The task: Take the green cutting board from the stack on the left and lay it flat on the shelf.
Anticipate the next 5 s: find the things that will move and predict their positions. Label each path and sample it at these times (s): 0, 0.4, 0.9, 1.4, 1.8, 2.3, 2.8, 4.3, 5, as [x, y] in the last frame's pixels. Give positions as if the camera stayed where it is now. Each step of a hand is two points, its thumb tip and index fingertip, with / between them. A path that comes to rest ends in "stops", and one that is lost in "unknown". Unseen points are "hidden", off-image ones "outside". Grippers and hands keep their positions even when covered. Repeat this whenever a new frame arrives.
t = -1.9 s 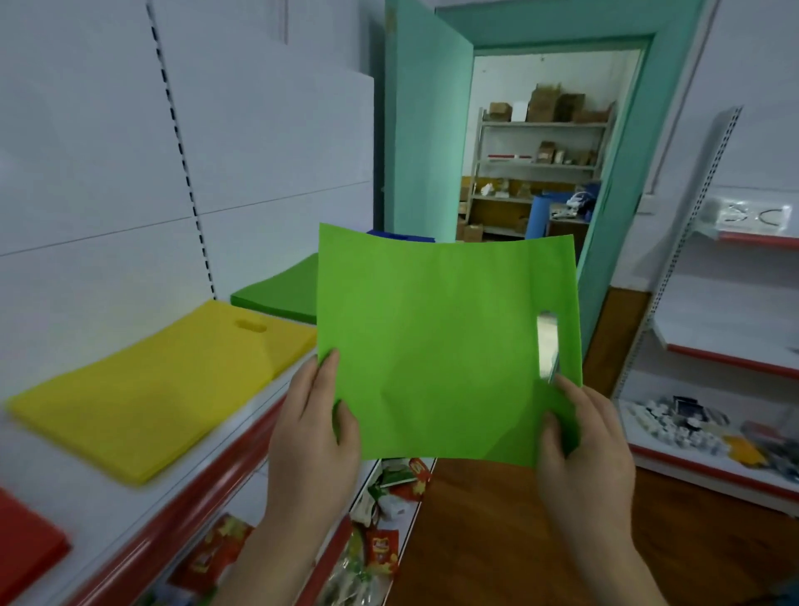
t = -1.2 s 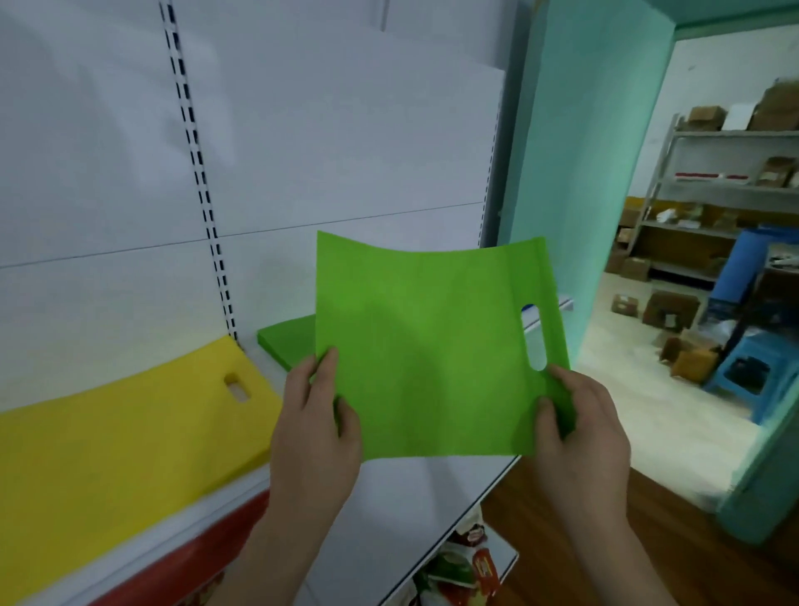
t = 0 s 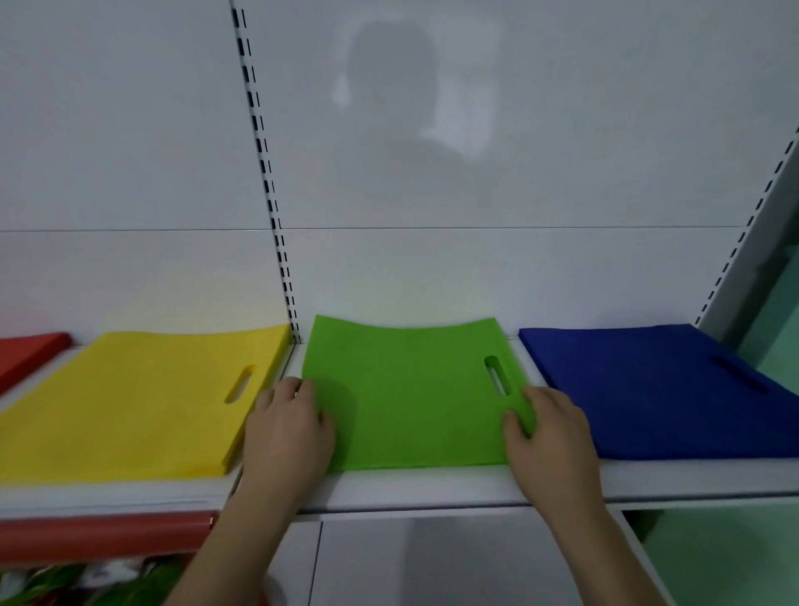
left hand: [317, 414]/[308, 395] [320, 409]/[313, 421] [321, 407]/[308, 407] [233, 451]/[211, 413] outside outside outside outside outside
right hand: [511, 412]/[525, 389] [512, 407]/[521, 397] [514, 403]/[525, 384] [406, 396]/[420, 356] [140, 453]/[166, 389] outside outside outside outside

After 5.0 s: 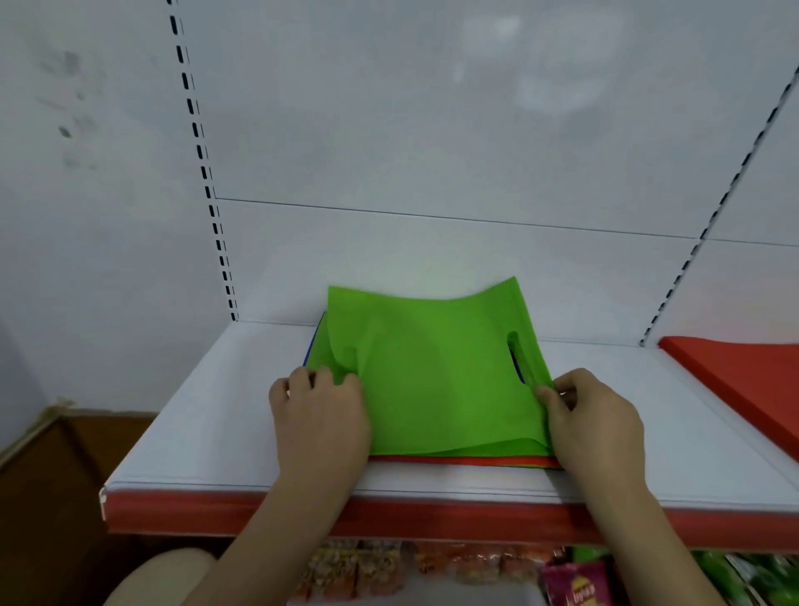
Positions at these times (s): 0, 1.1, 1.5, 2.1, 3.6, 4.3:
green flat bag with handle slot (cutting board): [437, 372] [583, 327] outside outside outside outside
left hand: [341, 408]/[342, 411] [451, 364]/[454, 303] [683, 431]/[713, 355] outside outside outside
right hand: [542, 386]/[554, 394] [714, 424]/[735, 382] outside unknown

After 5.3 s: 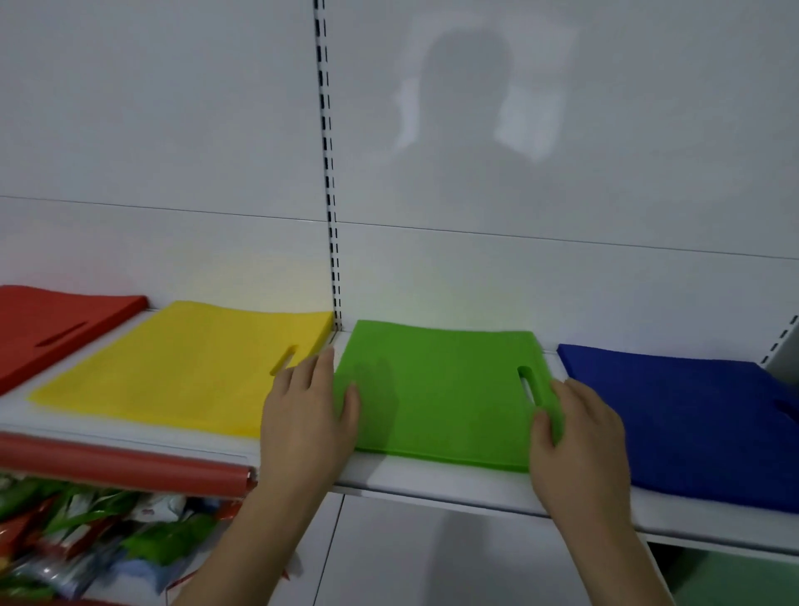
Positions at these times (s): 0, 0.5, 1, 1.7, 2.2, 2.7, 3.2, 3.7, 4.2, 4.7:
left hand: [347, 387]/[323, 358] [120, 433]/[96, 394] outside outside outside outside outside outside outside outside
right hand: [541, 414]/[552, 388] [301, 401]/[317, 354] outside outside outside outside outside outside outside outside

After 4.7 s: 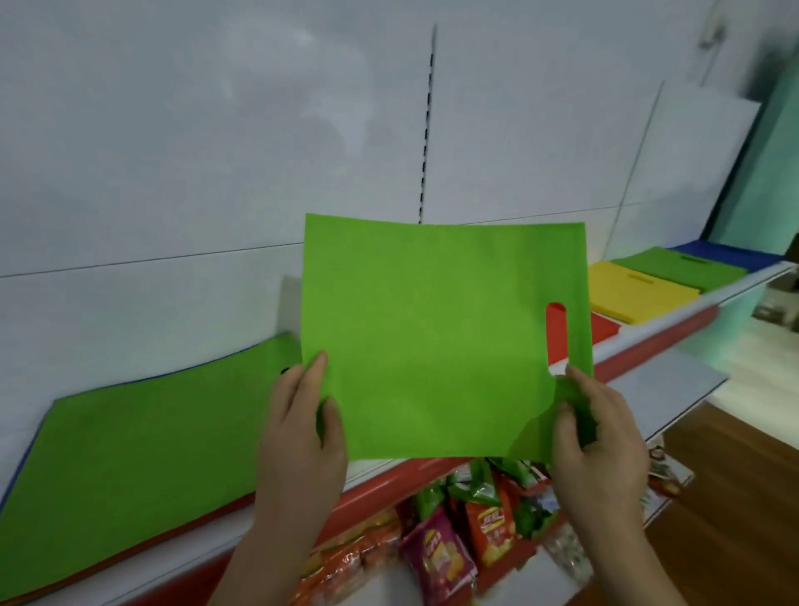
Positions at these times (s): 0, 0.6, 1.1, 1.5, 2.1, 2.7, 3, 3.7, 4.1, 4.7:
green flat bag with handle slot (cutting board): [446, 340] outside outside outside [772, 248] [708, 254] [707, 261] [716, 258] [724, 258] [724, 258]
left hand: [332, 399]/[323, 349] [674, 365]/[681, 332] [739, 313]/[742, 290] [753, 285]/[753, 267] [711, 268]/[702, 253] [671, 280]/[658, 270] [669, 289]/[660, 285] [682, 275]/[671, 295] [689, 273]/[671, 286] [720, 291]/[703, 284]
right hand: [567, 399]/[571, 365] outside outside outside outside [733, 261]/[725, 253] [722, 265]/[713, 260] [717, 265]/[725, 271] [723, 262]/[713, 258] [728, 262]/[711, 253]

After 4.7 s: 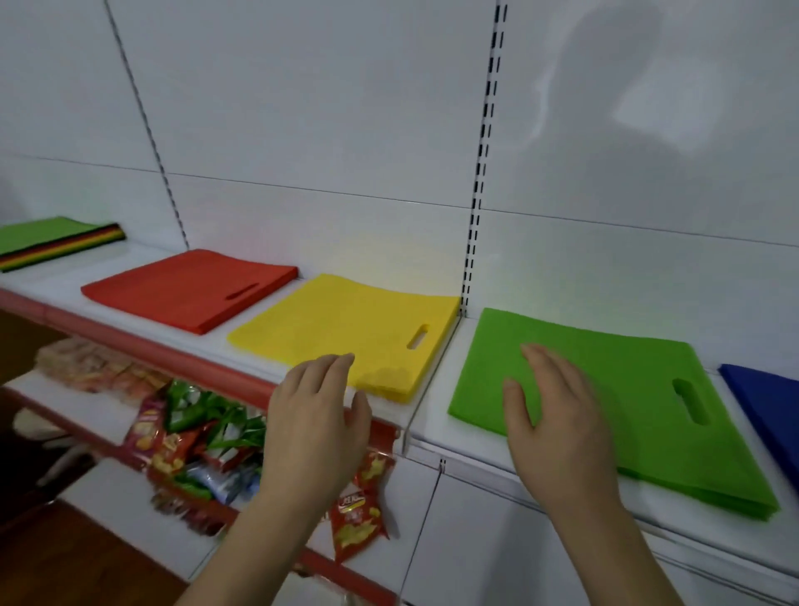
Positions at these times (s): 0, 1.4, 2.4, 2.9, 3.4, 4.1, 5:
green flat bag with handle slot (cutting board): [37, 232] [37, 232] [37, 232] [37, 232] [38, 241] outside outside
left hand: [359, 391]/[347, 361] outside outside outside outside outside outside
right hand: [512, 382]/[524, 351] outside [1, 232]/[23, 220] [17, 243]/[41, 245] [30, 246]/[35, 250] outside outside

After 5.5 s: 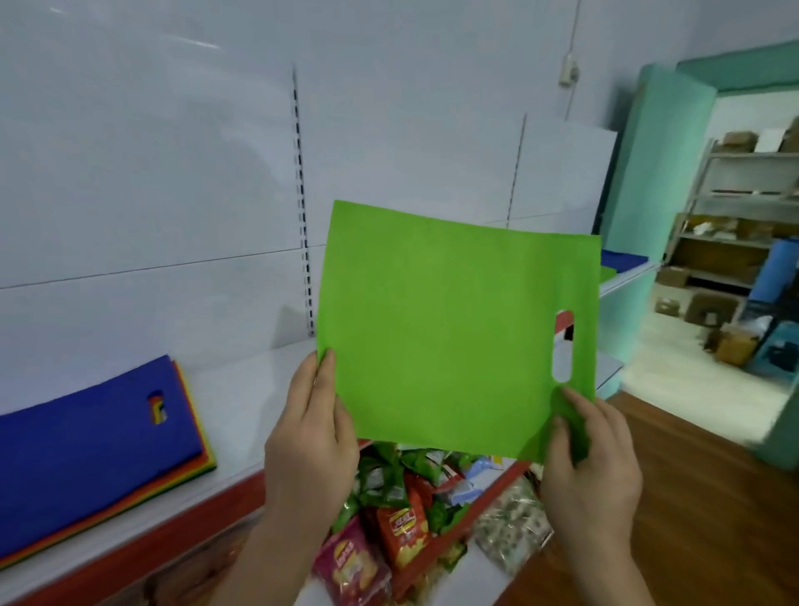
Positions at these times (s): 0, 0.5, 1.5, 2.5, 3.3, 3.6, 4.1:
green flat bag with handle slot (cutting board): [458, 334] [638, 349] [690, 279] [579, 255] [568, 273] stops
left hand: [334, 406]/[330, 359] [530, 387]/[529, 348] [618, 305]/[623, 282] [565, 274]/[555, 261] [564, 294]/[558, 293] [561, 290]/[558, 292] [565, 283]/[554, 284]
right hand: [558, 421]/[564, 389] [747, 440]/[756, 408] [756, 323]/[763, 305] [617, 262]/[612, 255] [597, 272]/[592, 268] [596, 267]/[590, 267] [599, 266]/[591, 263]

